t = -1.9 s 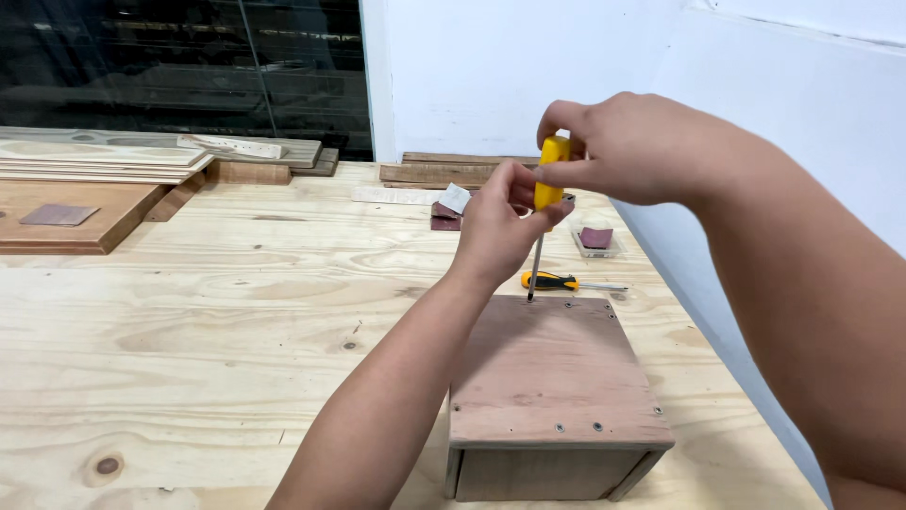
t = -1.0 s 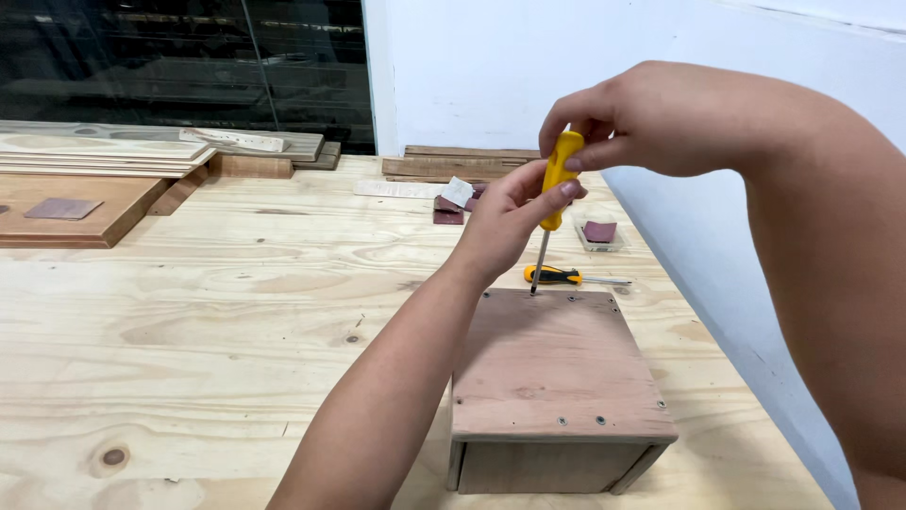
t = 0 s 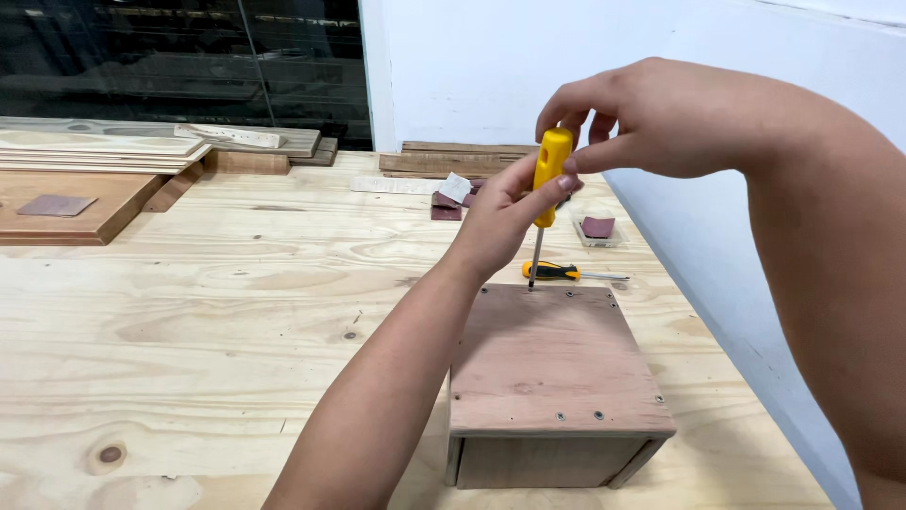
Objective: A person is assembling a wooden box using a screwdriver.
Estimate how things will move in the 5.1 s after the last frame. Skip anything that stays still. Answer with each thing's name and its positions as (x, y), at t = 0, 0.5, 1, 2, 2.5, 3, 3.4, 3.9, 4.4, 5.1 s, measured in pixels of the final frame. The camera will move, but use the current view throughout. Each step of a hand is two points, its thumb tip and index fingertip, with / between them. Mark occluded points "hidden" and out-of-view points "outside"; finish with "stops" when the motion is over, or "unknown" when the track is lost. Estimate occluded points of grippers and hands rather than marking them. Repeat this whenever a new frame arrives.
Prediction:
yellow-handled screwdriver: (546, 207) (552, 202) (550, 202) (570, 179) (562, 189) (534, 200) (523, 201) (513, 201) (514, 202) (505, 204)
left hand: (569, 180)/(579, 172) (561, 174)/(565, 160) (573, 179)/(570, 164) (542, 185)/(546, 168) (469, 281)/(482, 290) (474, 290)/(474, 292) (469, 270)/(474, 266) (486, 258)/(489, 242) (496, 254)/(501, 236) (490, 257)/(495, 247)
right hand: (571, 162)/(546, 150) (584, 149)/(547, 163) (565, 152)/(538, 142) (585, 133)/(588, 124) (586, 143)/(586, 124) (547, 172)/(550, 150) (532, 166)/(534, 144) (521, 164)/(522, 142) (521, 162)/(521, 138) (513, 164)/(513, 141)

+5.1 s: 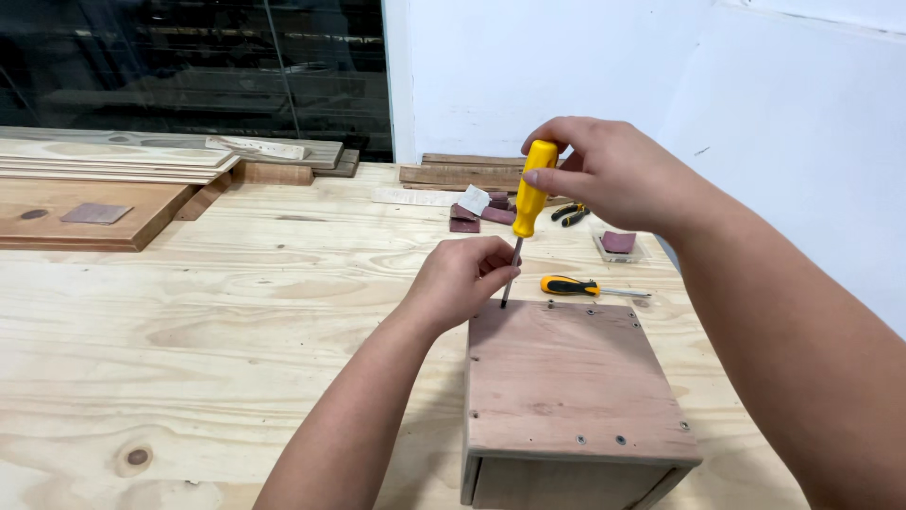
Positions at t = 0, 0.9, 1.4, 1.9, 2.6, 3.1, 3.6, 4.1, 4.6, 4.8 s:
left hand: (509, 274)/(515, 264) (531, 325)/(497, 286) (534, 335)/(510, 305) (531, 340)/(511, 303) (522, 282)/(525, 275) (526, 276)/(527, 271) (527, 271)/(529, 266) (522, 268)/(525, 260) stops
right hand: (535, 183)/(535, 160) (501, 151)/(504, 158) (516, 132)/(521, 156) (547, 105)/(536, 154) (511, 133)/(547, 179) (534, 182)/(522, 175) (544, 192)/(533, 186) (548, 193)/(531, 186) (548, 189)/(533, 195) (513, 170)/(569, 178)

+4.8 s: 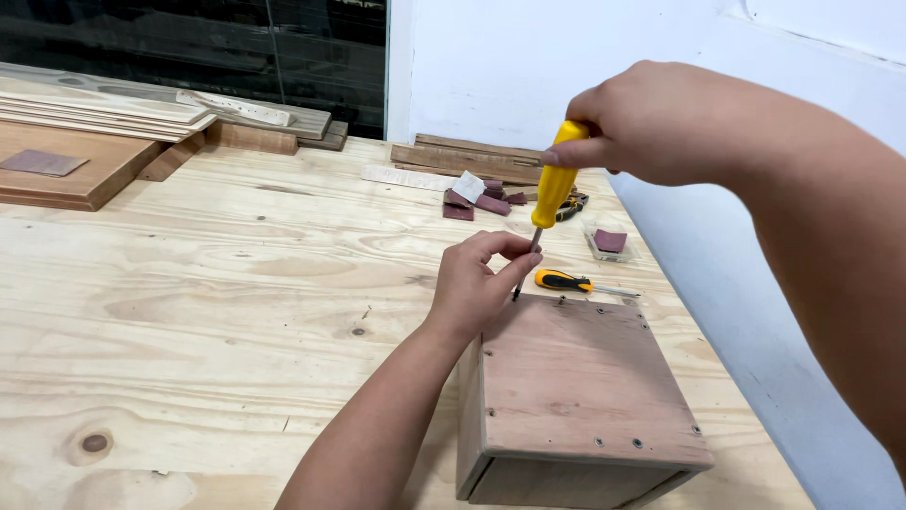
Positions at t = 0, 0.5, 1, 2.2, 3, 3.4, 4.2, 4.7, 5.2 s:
right hand: (549, 154)/(604, 168) (548, 152)/(589, 157) (568, 164)/(560, 160) (595, 164)/(574, 165) (545, 141)/(590, 154) (591, 153)/(561, 160) (569, 179)/(554, 150) (595, 161)/(572, 161) (599, 148)/(577, 156)

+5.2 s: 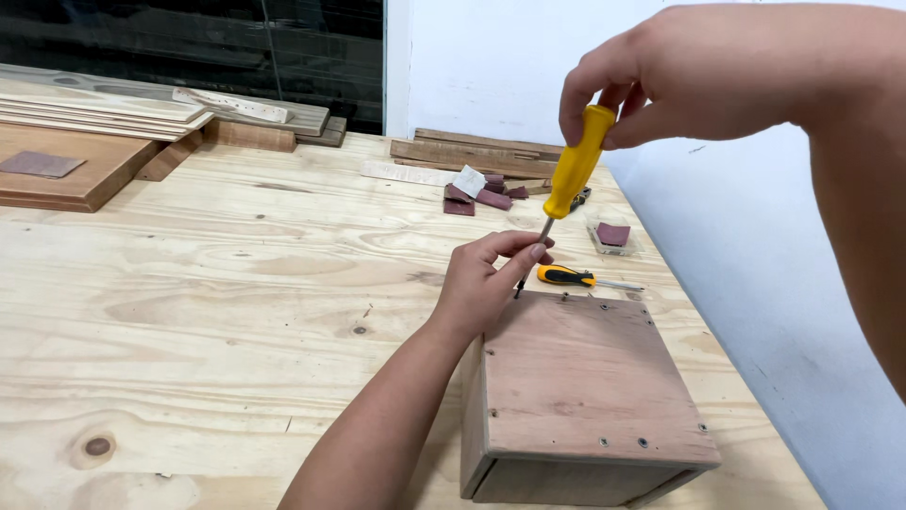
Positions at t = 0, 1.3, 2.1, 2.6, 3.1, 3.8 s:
yellow-handled screwdriver: (561, 200) (542, 193) (547, 192) (549, 190) (567, 179) (723, 208)
left hand: (541, 248)/(550, 245) (538, 244)/(534, 245) (536, 240)/(550, 232) (535, 241)/(546, 230) (544, 279)/(541, 265) (548, 295)/(559, 283)
right hand: (603, 141)/(580, 149) (537, 136)/(568, 124) (568, 154)/(555, 143) (575, 155)/(548, 119) (579, 140)/(573, 134) (782, 178)/(771, 166)

